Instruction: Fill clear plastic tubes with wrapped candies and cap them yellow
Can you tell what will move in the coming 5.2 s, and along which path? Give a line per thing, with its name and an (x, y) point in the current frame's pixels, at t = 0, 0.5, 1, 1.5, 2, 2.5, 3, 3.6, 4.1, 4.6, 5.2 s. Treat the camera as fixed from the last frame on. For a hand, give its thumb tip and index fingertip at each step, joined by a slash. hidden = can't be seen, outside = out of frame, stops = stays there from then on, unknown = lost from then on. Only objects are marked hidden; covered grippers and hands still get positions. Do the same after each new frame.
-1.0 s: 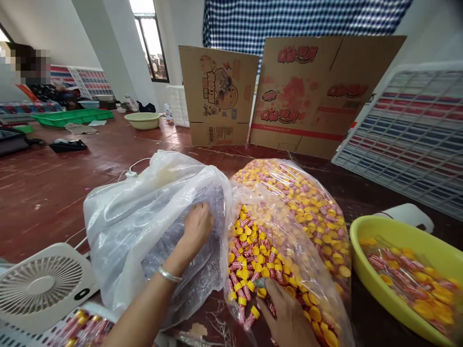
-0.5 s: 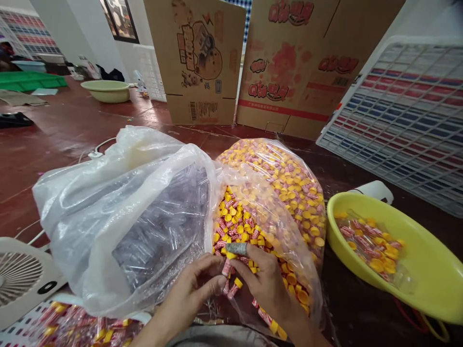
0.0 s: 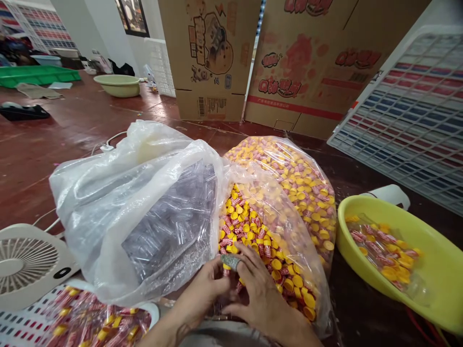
pink candy with yellow cap: (229, 268) (222, 274) (215, 280) (217, 269) (207, 237) (188, 247) (198, 294) (208, 292) (182, 307) hidden hidden
pink candy with yellow cap: hidden hidden (235, 273) (228, 266) (211, 251) (196, 238) (212, 287) (221, 286) (197, 301) hidden hidden
pink candy with yellow cap: hidden hidden hidden hidden hidden hidden hidden (234, 285) (209, 302) hidden hidden
left hand: (238, 276)/(236, 269) (196, 232)/(207, 230) (234, 284)/(237, 277) (235, 277)/(234, 272) (207, 235)/(210, 236) (197, 240)/(203, 231) (222, 296)/(220, 299) (238, 299)/(231, 303) (211, 315)/(205, 317) (132, 328)/(121, 341) (180, 245)/(182, 237)
right hand: (225, 302)/(229, 261) (247, 290)/(237, 290) (240, 274)/(241, 272) (226, 298)/(228, 262) (236, 249)/(233, 245) (248, 255)/(245, 256) (243, 287)/(238, 286) (236, 292)/(232, 287) (221, 346)/(225, 278) (235, 287)/(229, 285) (253, 276)/(251, 278)

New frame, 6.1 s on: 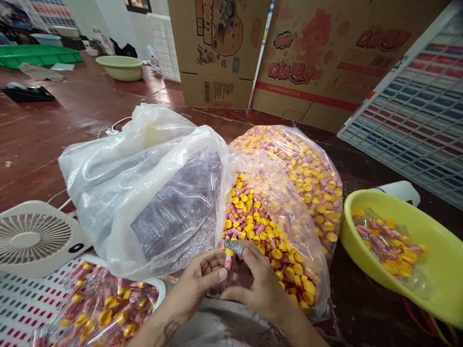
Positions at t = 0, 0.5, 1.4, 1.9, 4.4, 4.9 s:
clear plastic tube: (227, 271) (191, 241) (202, 259) (217, 265) hidden hidden
pink candy with yellow cap: (229, 258) (192, 236) (203, 253) (218, 259) hidden hidden
clear plastic tube: hidden hidden (222, 253) (230, 269) hidden hidden
pink candy with yellow cap: hidden hidden (250, 241) (233, 253) hidden hidden
left hand: (232, 271)/(234, 261) (193, 240)/(199, 229) (222, 257)/(216, 252) (236, 267)/(234, 267) unknown
right hand: (220, 279)/(228, 258) (249, 243)/(252, 234) (250, 242)/(252, 235) (220, 285)/(233, 248) (230, 255)/(222, 257) (252, 244)/(252, 253)

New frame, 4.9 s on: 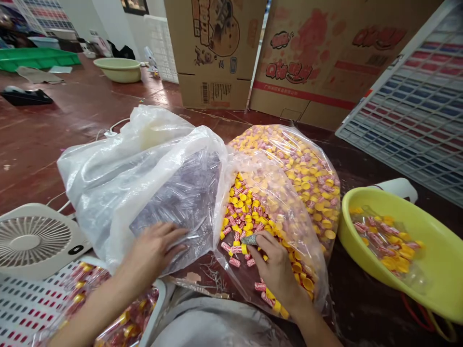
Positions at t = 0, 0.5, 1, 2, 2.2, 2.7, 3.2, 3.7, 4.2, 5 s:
pink candy with yellow cap: hidden (228, 259) (202, 247) (199, 250) (201, 253) (201, 265) (211, 268) (199, 251) (186, 233) (202, 263)
pink candy with yellow cap: hidden hidden hidden hidden hidden hidden (224, 262) (209, 247) (195, 227) (215, 257)
left hand: (186, 243)/(191, 237) (234, 271)/(231, 275) (201, 249)/(207, 242) (209, 250)/(208, 241) (213, 254)/(212, 246) (209, 266)/(214, 256) (226, 273)/(227, 271) (206, 253)/(210, 248) (196, 232)/(199, 228) (231, 271)/(220, 273)
right hand: (252, 244)/(251, 252) (227, 272)/(232, 265) (230, 268)/(236, 250) (377, 216)/(378, 220) (261, 252)/(255, 252) (235, 256)/(232, 260) (228, 269)/(227, 267) (237, 266)/(243, 239) (243, 247)/(239, 248) (224, 271)/(230, 268)

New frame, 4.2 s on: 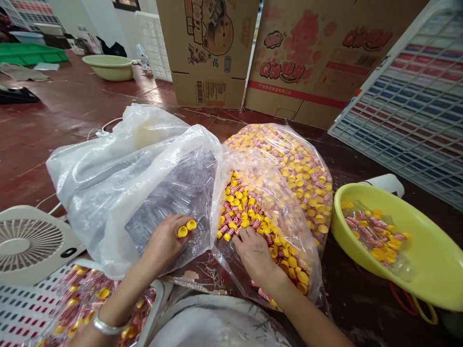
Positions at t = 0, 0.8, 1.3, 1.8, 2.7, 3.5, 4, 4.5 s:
pink candy with yellow cap: (182, 232) (199, 261) (156, 296) hidden hidden hidden hidden hidden
pink candy with yellow cap: (192, 226) (212, 255) (174, 286) hidden hidden hidden hidden hidden
pink candy with yellow cap: hidden (223, 258) (183, 294) hidden hidden hidden hidden hidden
clear plastic tube: hidden hidden hidden hidden (216, 254) (239, 252) hidden hidden
pink candy with yellow cap: hidden hidden hidden hidden hidden (259, 253) (249, 239) (238, 242)
left hand: (192, 231)/(195, 227) (228, 267)/(218, 269) (194, 299)/(188, 296) unknown
right hand: (240, 244)/(236, 246) (221, 267)/(227, 264) (238, 305)/(239, 275) (252, 258)/(244, 256) (249, 233)/(248, 234) (254, 238)/(251, 223) (250, 245)/(246, 233) (243, 242)/(247, 246)

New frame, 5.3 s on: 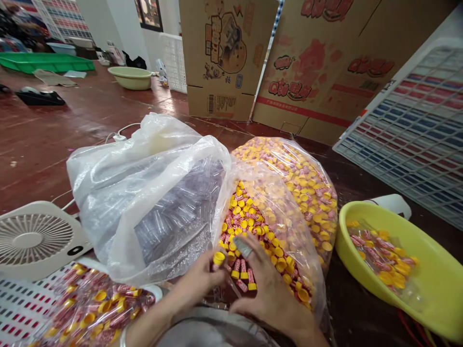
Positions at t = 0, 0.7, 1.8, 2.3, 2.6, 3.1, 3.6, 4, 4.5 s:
clear plastic tube: (216, 266) hidden hidden (139, 313) (150, 317) (193, 311) hidden hidden hidden
pink candy with yellow cap: (218, 258) (196, 232) (130, 318) (143, 304) (150, 306) (195, 302) (211, 294) hidden hidden
clear tube with candy and yellow cap: hidden hidden (145, 322) (171, 301) (173, 282) (208, 299) (221, 274) (218, 273) hidden
left hand: (228, 271)/(226, 265) (200, 228)/(206, 225) (148, 315)/(155, 304) (171, 316)/(177, 304) (173, 282)/(193, 274) (215, 335)/(210, 312) (220, 307)/(229, 265) (226, 301)/(226, 260) (235, 278)/(256, 258)
right hand: (233, 284)/(241, 246) (257, 260)/(253, 266) (240, 283)/(241, 279) unknown

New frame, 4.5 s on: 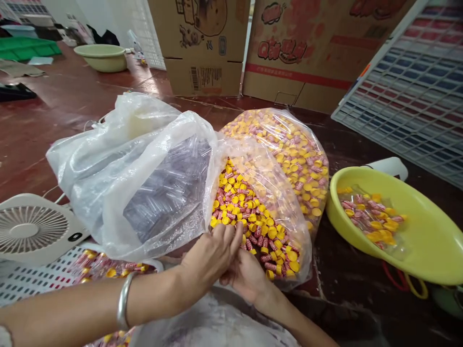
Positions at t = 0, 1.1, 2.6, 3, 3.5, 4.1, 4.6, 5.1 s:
clear plastic tube: hidden hidden hidden hidden hidden (201, 244) (217, 257) (182, 230)
pink candy with yellow cap: hidden hidden hidden hidden hidden (239, 244) (220, 246) (185, 226)
left hand: (225, 248)/(245, 229) (214, 244)/(213, 249) (213, 266)/(216, 239) (119, 301)/(127, 284) (139, 240)/(154, 239) (194, 245)/(204, 238) (226, 256)/(234, 252) (178, 226)/(189, 224)
right hand: (225, 243)/(220, 252) (297, 231)/(296, 232) (190, 306)/(194, 262) (260, 254)/(255, 249) (258, 252)/(248, 248) (252, 237)/(247, 243) (216, 268)/(222, 246) (233, 252)/(239, 238)

